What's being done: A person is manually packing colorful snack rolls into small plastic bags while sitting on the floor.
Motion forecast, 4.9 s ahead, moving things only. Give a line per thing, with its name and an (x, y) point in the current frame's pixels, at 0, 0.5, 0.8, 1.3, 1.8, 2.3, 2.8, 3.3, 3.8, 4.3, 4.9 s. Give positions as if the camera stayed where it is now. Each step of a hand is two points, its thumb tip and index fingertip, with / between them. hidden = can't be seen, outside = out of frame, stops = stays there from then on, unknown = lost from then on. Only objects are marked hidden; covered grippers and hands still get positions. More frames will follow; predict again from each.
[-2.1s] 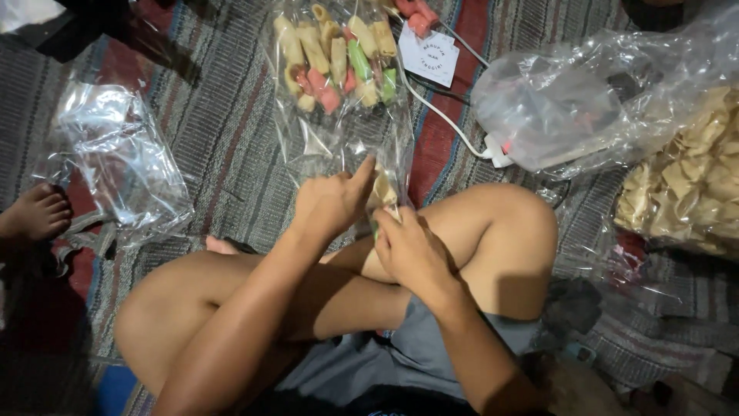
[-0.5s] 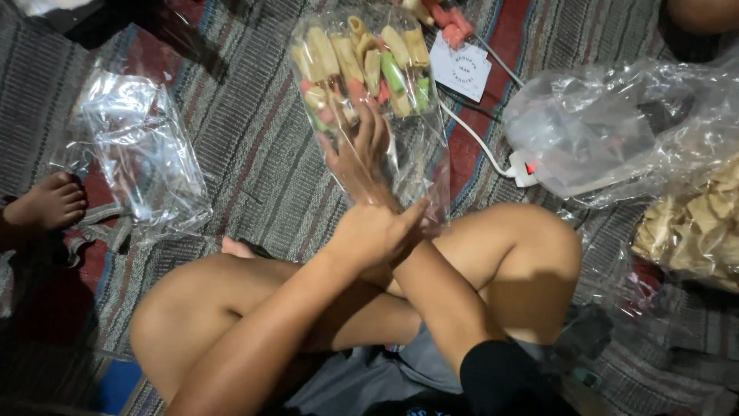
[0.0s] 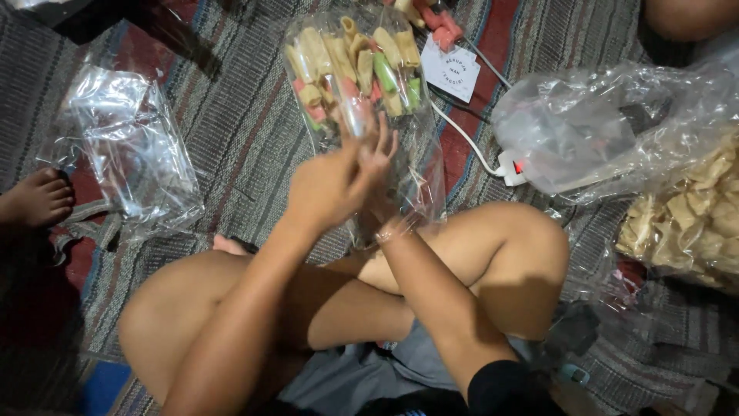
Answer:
small packet of mostly cream rolls: (350, 106) (354, 104) (353, 101) (353, 101) (353, 101) (344, 93) (347, 96) (344, 94) (345, 94) (343, 95) (343, 87)
left hand: (378, 164)/(373, 142) (300, 102)/(301, 107) (312, 110)/(298, 113) (317, 140)/(306, 144) (312, 150)/(299, 135) (299, 152)/(281, 120) (294, 151)/(281, 114) (303, 149)/(284, 114) (299, 148)/(284, 113) (297, 151)/(281, 114) (301, 153)/(276, 119)
right hand: (340, 143)/(342, 124) (350, 151)/(381, 104) (367, 141)/(412, 102) (385, 133)/(424, 115) (343, 132)/(349, 128) (339, 115)/(346, 102) (354, 115)/(381, 107) (364, 98)/(369, 95) (388, 107)/(414, 101) (388, 115)/(410, 107) (328, 136)/(320, 101)

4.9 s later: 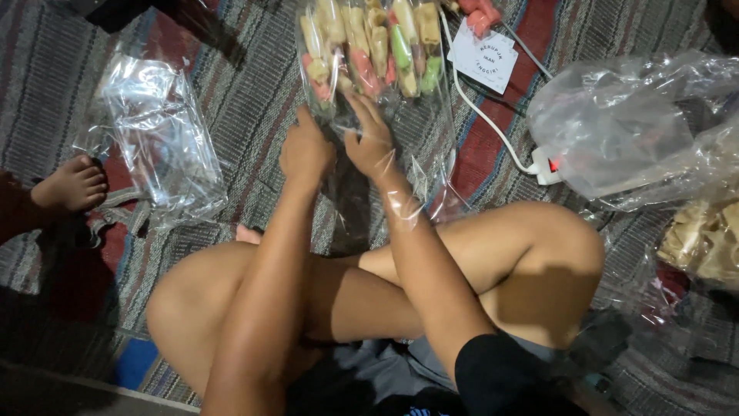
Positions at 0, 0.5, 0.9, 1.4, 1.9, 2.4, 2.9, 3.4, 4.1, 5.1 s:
large clear bag of snack packets: (376, 110) (378, 108) (376, 109) (371, 109) (370, 108) (366, 105) (370, 103) (367, 104) (361, 103) (369, 105)
small packet of mostly cream rolls: (367, 79) (369, 80) (363, 65) (356, 66) (356, 66) (352, 64) (356, 62) (354, 63) (346, 63) (347, 62)
left hand: (323, 144)/(300, 110) (329, 146)/(301, 109) (312, 142)/(295, 107) (375, 285)/(380, 276) (377, 228)/(378, 195) (374, 232)/(377, 194) (379, 233)/(379, 194) (383, 223)/(377, 196) (368, 240)/(375, 195) (373, 228)/(382, 201)
right hand: (351, 128)/(344, 93) (347, 129)/(339, 115) (371, 122)/(363, 82) (365, 127)/(352, 119) (333, 123)/(311, 109) (339, 118)/(331, 91) (366, 113)/(354, 90) (387, 121)/(394, 92) (383, 122)/(393, 88) (331, 125)/(311, 113)

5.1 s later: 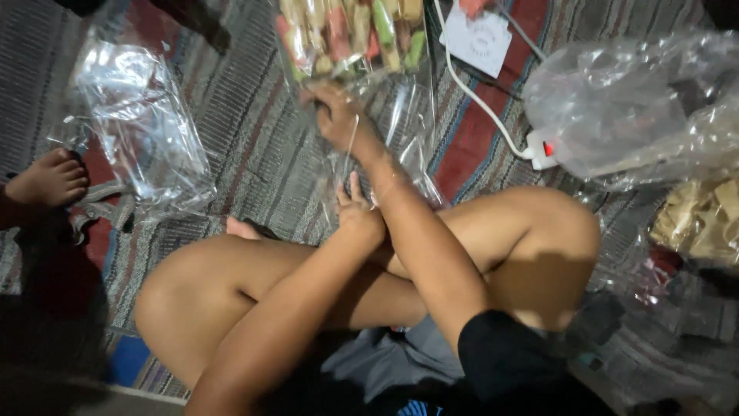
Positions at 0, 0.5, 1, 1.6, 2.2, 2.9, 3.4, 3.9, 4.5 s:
large clear bag of snack packets: (364, 90) (372, 94) (354, 93) (363, 91) (389, 95) (389, 95) (389, 95) (376, 97) (373, 97)
packet of three cream rolls and one pink roll: hidden hidden hidden hidden (472, 109) (409, 138) (414, 130) (502, 58) (488, 251)
left hand: (368, 217)/(378, 190) (369, 234)/(377, 191) (353, 213)/(360, 184) (386, 232)/(379, 212) (410, 151)/(405, 142) (371, 95)/(390, 102) (368, 91)/(376, 76) (400, 193)/(417, 163) (377, 192)/(411, 171)
right hand: (325, 112)/(303, 99) (360, 120)/(336, 104) (433, 219)/(411, 220) outside (522, 111)/(532, 88) (445, 116)/(443, 106) (431, 123)/(438, 91) (534, 85)/(516, 59) (521, 239)/(480, 199)

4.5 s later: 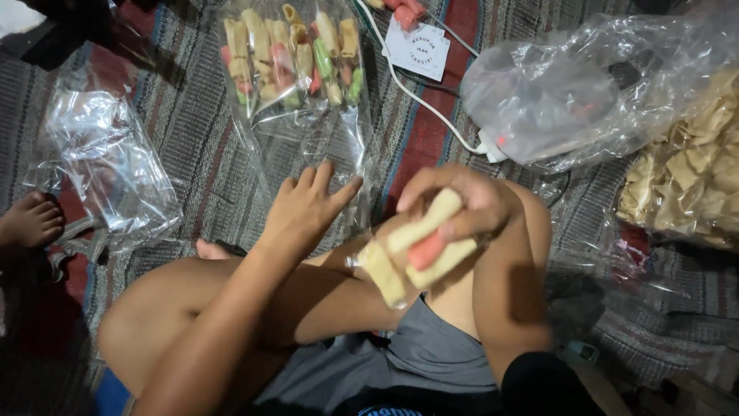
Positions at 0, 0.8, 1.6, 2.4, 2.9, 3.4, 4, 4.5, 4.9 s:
large clear bag of snack packets: (303, 118) (304, 120) (287, 103) (305, 103) (300, 99) (299, 97) (303, 98) (295, 89) (301, 99)
packet of three cream rolls and one pink roll: (418, 248) (337, 248) (298, 118) (298, 96) (296, 87) stops
left hand: (323, 207)/(351, 182) (335, 193)/(342, 179) (334, 205)/(343, 189) (347, 234)/(333, 212) (338, 243)/(337, 217) (345, 241)/(339, 216) (360, 236)/(354, 229) (365, 238)/(359, 234) (372, 256)/(378, 244)
right hand: (446, 232)/(405, 200) (341, 266)/(344, 240) (319, 128)/(319, 107) (294, 115)/(309, 118) (274, 93)/(297, 107) (279, 140)/(299, 147) (363, 109)/(369, 121) outside outside

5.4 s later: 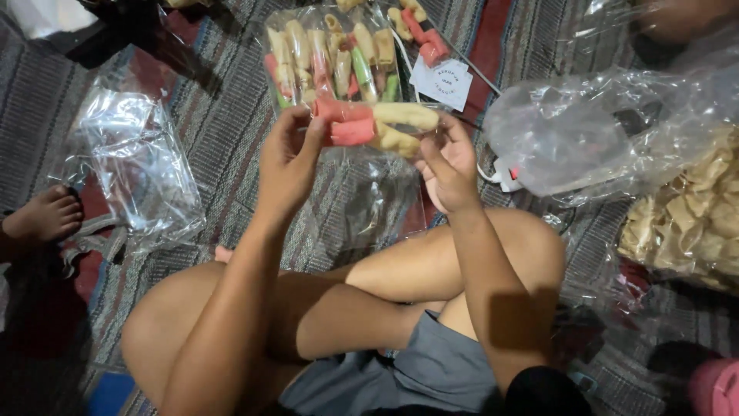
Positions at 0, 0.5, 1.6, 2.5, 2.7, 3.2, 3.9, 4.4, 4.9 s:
packet of two pink and two cream rolls: (372, 127) (378, 125) (368, 144) (335, 132) (333, 142) (351, 133) (373, 187) (374, 184) (363, 190)
left hand: (323, 119)/(322, 105) (328, 114)/(321, 106) (322, 124)/(325, 127) (247, 108)/(254, 111) (245, 99)/(249, 102) (262, 106)/(265, 105) (325, 117)/(319, 102) (322, 123)/(331, 127) (356, 142)/(364, 142)
right hand: (426, 139)/(434, 113) (430, 118)/(434, 102) (427, 123)/(424, 124) (435, 116)/(433, 122) (452, 113)/(448, 139) (431, 125)/(423, 124) (403, 138)/(396, 134) (413, 135)/(403, 135) (380, 153)/(382, 152)

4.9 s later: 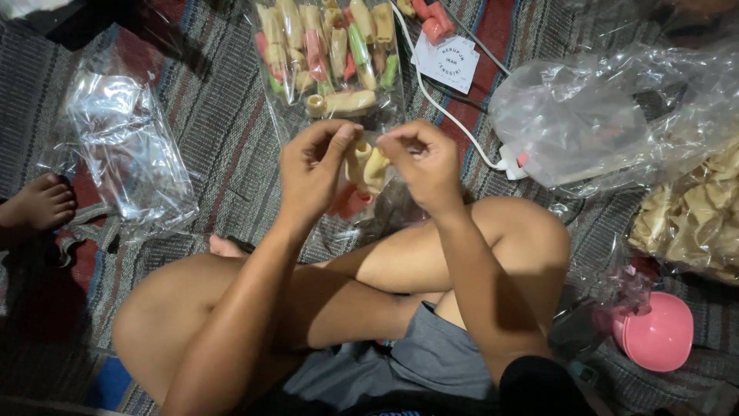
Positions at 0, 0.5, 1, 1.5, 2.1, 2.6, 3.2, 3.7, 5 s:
packet of two pink and two cream rolls: (360, 179) (344, 179) (375, 160) (359, 157) (359, 181) (362, 181) (343, 138) (364, 127) (365, 171)
left hand: (353, 129)/(362, 130) (305, 108)/(306, 111) (315, 116)/(320, 113) (341, 124)/(345, 122) (354, 131)/(356, 131) (350, 126)/(354, 134) (263, 101)/(262, 111) (257, 97)/(281, 97) (368, 143)/(367, 142)
right hand: (379, 140)/(381, 139) (415, 123)/(408, 124) (354, 192)/(376, 143) (379, 147)/(376, 119) (382, 141)/(378, 130) (386, 135)/(389, 131) (426, 122)/(400, 111) (430, 115)/(418, 112) (378, 143)/(375, 138)

